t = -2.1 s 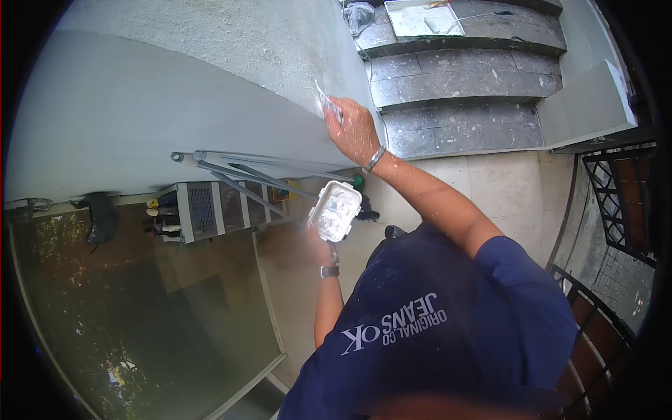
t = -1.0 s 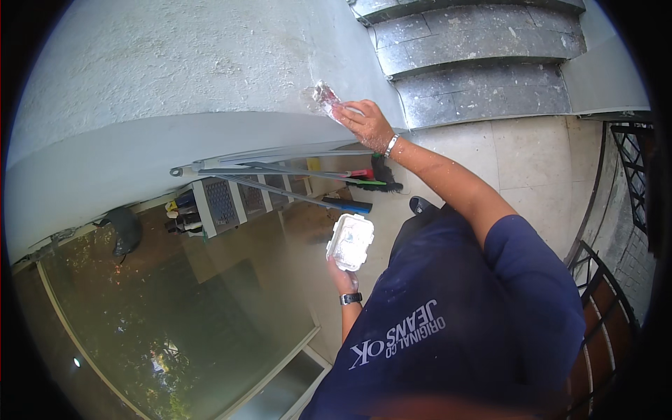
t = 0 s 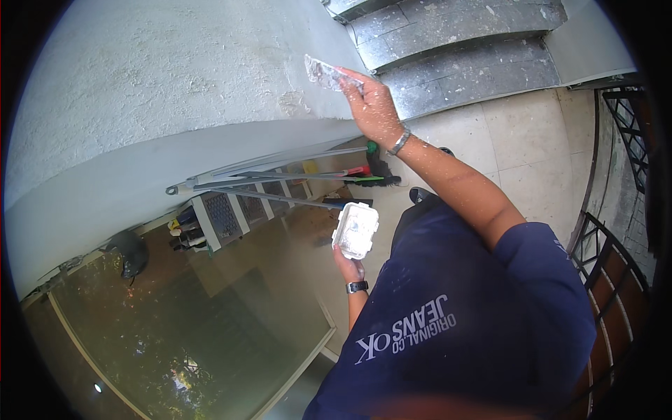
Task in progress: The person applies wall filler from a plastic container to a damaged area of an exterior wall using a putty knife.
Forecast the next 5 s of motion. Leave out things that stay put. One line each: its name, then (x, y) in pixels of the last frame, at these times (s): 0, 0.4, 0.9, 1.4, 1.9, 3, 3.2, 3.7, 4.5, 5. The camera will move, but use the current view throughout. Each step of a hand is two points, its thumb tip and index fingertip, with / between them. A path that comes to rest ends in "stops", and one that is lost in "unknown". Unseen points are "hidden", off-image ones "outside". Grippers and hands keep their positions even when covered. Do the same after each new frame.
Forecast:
white plastic filler container: (356, 230) (357, 233) (362, 226) (366, 221) (362, 235) (358, 242) (360, 248) (366, 263) (388, 270) (376, 245)
putty knife: (330, 75) (286, 98) (320, 100) (270, 84) (305, 99) (316, 120) (348, 112) (316, 101) (314, 103) (330, 101)
left hand: (335, 244)/(340, 232) (337, 247)/(340, 234) (344, 241)/(347, 228) (348, 238)/(352, 226) (345, 250)/(348, 238) (340, 255)/(346, 244) unknown
right hand: (342, 87)/(338, 74) (288, 116)/(289, 121) (317, 79)/(326, 86) (264, 63)/(274, 68) (323, 89)/(319, 96) (337, 141)/(324, 127) (367, 128)/(354, 114) (345, 114)/(332, 106) (342, 102)/(325, 106) (334, 94)/(340, 90)

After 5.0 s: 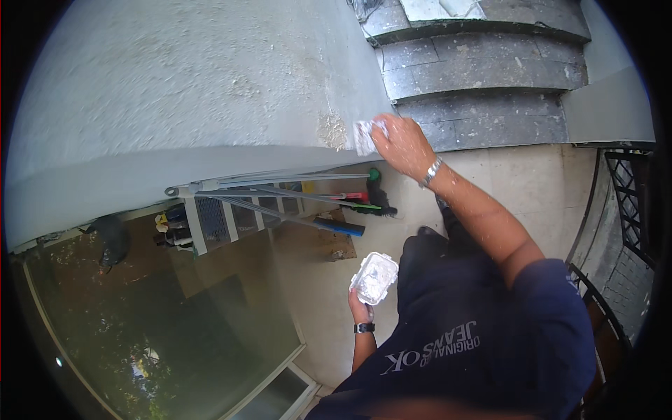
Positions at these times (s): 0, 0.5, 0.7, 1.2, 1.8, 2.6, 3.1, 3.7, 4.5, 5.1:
white plastic filler container: (374, 278) (368, 267) (365, 269) (360, 278) (358, 269) (362, 269) (366, 270) (386, 284) (487, 330) (500, 318)
putty knife: (368, 134) (341, 94) (372, 74) (338, 101) (366, 99) (373, 102) (328, 70) (336, 94) (350, 95) (299, 98)
left hand: (352, 286)/(357, 275) (350, 280)/(354, 267) (345, 282)/(348, 268) (344, 293)/(347, 279) (338, 283)/(343, 268) (343, 282)/(346, 267) (344, 285)/(349, 269) (371, 303)/(371, 289) (487, 348)/(480, 338) (499, 339)/(491, 328)
right hand: (375, 129)/(379, 124) (342, 75)/(350, 94) (383, 50)/(387, 70) (333, 94)/(343, 101) (372, 101)/(378, 106) (374, 89)/(380, 91) (344, 51)/(350, 68) (341, 74)/(345, 86) (348, 76)/(361, 74) (297, 75)/(306, 88)

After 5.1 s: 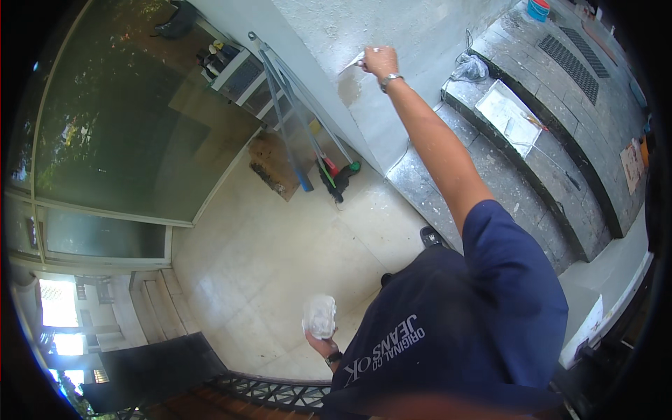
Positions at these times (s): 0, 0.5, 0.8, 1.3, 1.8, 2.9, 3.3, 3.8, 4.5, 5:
white plastic filler container: (319, 316) (349, 292) (363, 307) (374, 305) (378, 294) (381, 295) (391, 300) (389, 300) (389, 295) (388, 293)
putty knife: (354, 62) (352, 95) (375, 67) (335, 95) (378, 98) (369, 112) (334, 113) (341, 96) (368, 95) (347, 65)
left hand: (304, 328)/(308, 317) (336, 305)/(336, 297) (350, 322)/(350, 312) (361, 321)/(360, 310) (370, 311)/(366, 304) (377, 315)/(371, 308) (386, 319)/(381, 312) (381, 320)/(377, 312) (381, 313)/(376, 306) (379, 312)/(375, 304)
right hand: (365, 52)/(363, 62) (368, 89)/(360, 88) (390, 63)/(383, 63) (344, 82)/(347, 87) (384, 82)/(382, 89) (378, 109)/(376, 108) (350, 110)/(347, 106) (360, 96)/(352, 93) (376, 85)/(370, 86) (352, 53)/(358, 47)

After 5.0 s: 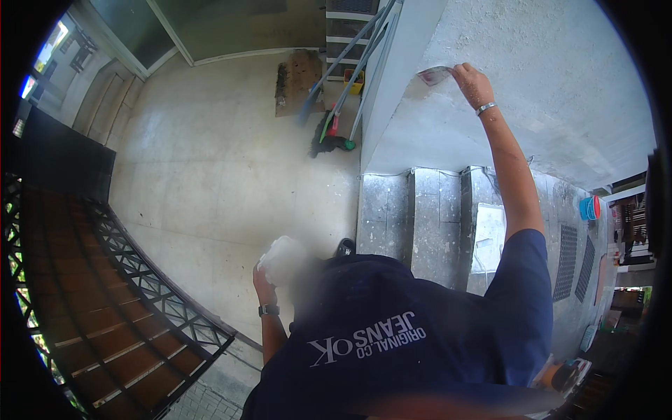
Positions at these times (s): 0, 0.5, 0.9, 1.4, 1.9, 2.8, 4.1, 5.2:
white plastic filler container: (281, 259) (287, 256) (282, 257) (288, 234) (304, 192) (305, 212) (298, 217) (300, 226)
putty knife: (438, 75) (441, 98) (432, 77) (486, 39) (408, 151) (311, 226) (325, 220) (316, 226)
left hand: (261, 267)/(263, 258) (266, 261)/(267, 252) (265, 263)/(265, 252) (267, 233)/(272, 222) (273, 190)/(280, 177) (283, 194)/(288, 185) (283, 205)/(285, 193) (283, 213)/(285, 202)
right hand: (452, 72)/(460, 73) (455, 96)/(457, 95) (441, 70)/(447, 71) (510, 78)/(506, 64) (419, 187)/(419, 170) (335, 232)/(328, 226) (340, 236)/(340, 229) (340, 236)/(338, 228)

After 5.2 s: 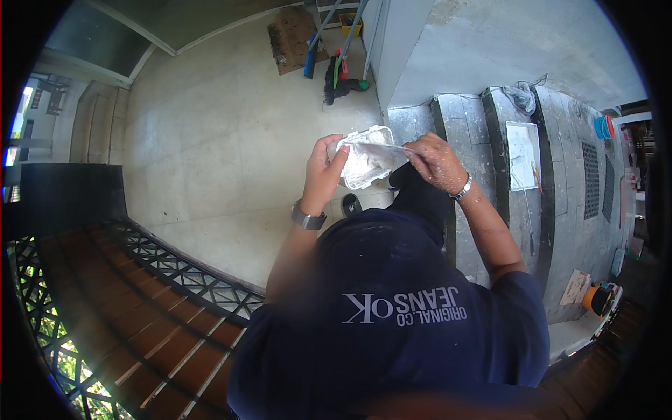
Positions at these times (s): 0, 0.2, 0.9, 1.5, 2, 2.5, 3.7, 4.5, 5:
white plastic filler container: (364, 157) (365, 158) (358, 162) (353, 165) (353, 168) (354, 167) (362, 155) (361, 156) (366, 166)
putty knife: (384, 151) (385, 154) (381, 156) (371, 170) (377, 170) (377, 172) (382, 153) (385, 155) (378, 172)
left hand: (345, 147)/(341, 137) (344, 147)/(342, 137) (339, 154)/(334, 144) (334, 158)/(331, 148) (332, 156)/(330, 147) (335, 154)/(333, 146) (337, 152)/(334, 141) (337, 154)/(333, 143) (344, 155)/(341, 148)
right hand: (411, 157)/(408, 149) (413, 160)/(409, 153) (405, 162)/(402, 156) (397, 168)/(393, 161) (397, 173)/(394, 168) (399, 171)/(394, 166) (404, 161)/(403, 154) (404, 157)/(400, 151) (398, 163)/(393, 162)

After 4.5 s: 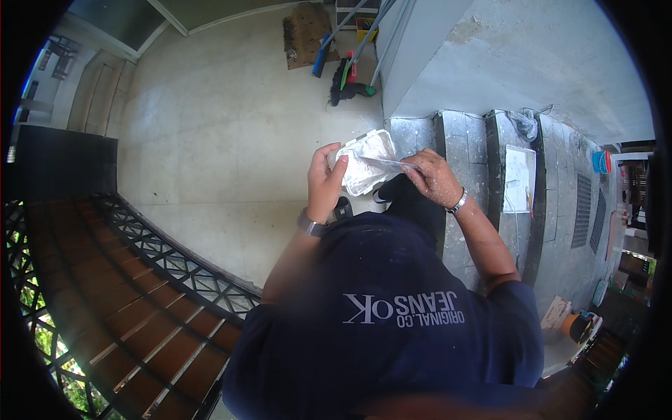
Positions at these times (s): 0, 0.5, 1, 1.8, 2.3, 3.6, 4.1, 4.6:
white plastic filler container: (365, 162) (368, 172) (364, 162) (362, 144) (357, 139) (341, 83) (350, 80) (359, 78)
putty knife: (390, 164) (381, 179) (387, 156) (376, 145) (379, 138) hidden hidden hidden
left hand: (342, 156)/(339, 145) (348, 158)/(346, 151) (343, 153)/(339, 147) (341, 149)/(335, 138) (328, 138)/(328, 129) (318, 81)/(316, 80) unknown
right hand: (408, 168)/(405, 162) (401, 173)/(396, 172) (408, 157)/(404, 160) (403, 152)/(398, 154) (397, 151)/(389, 148) unknown

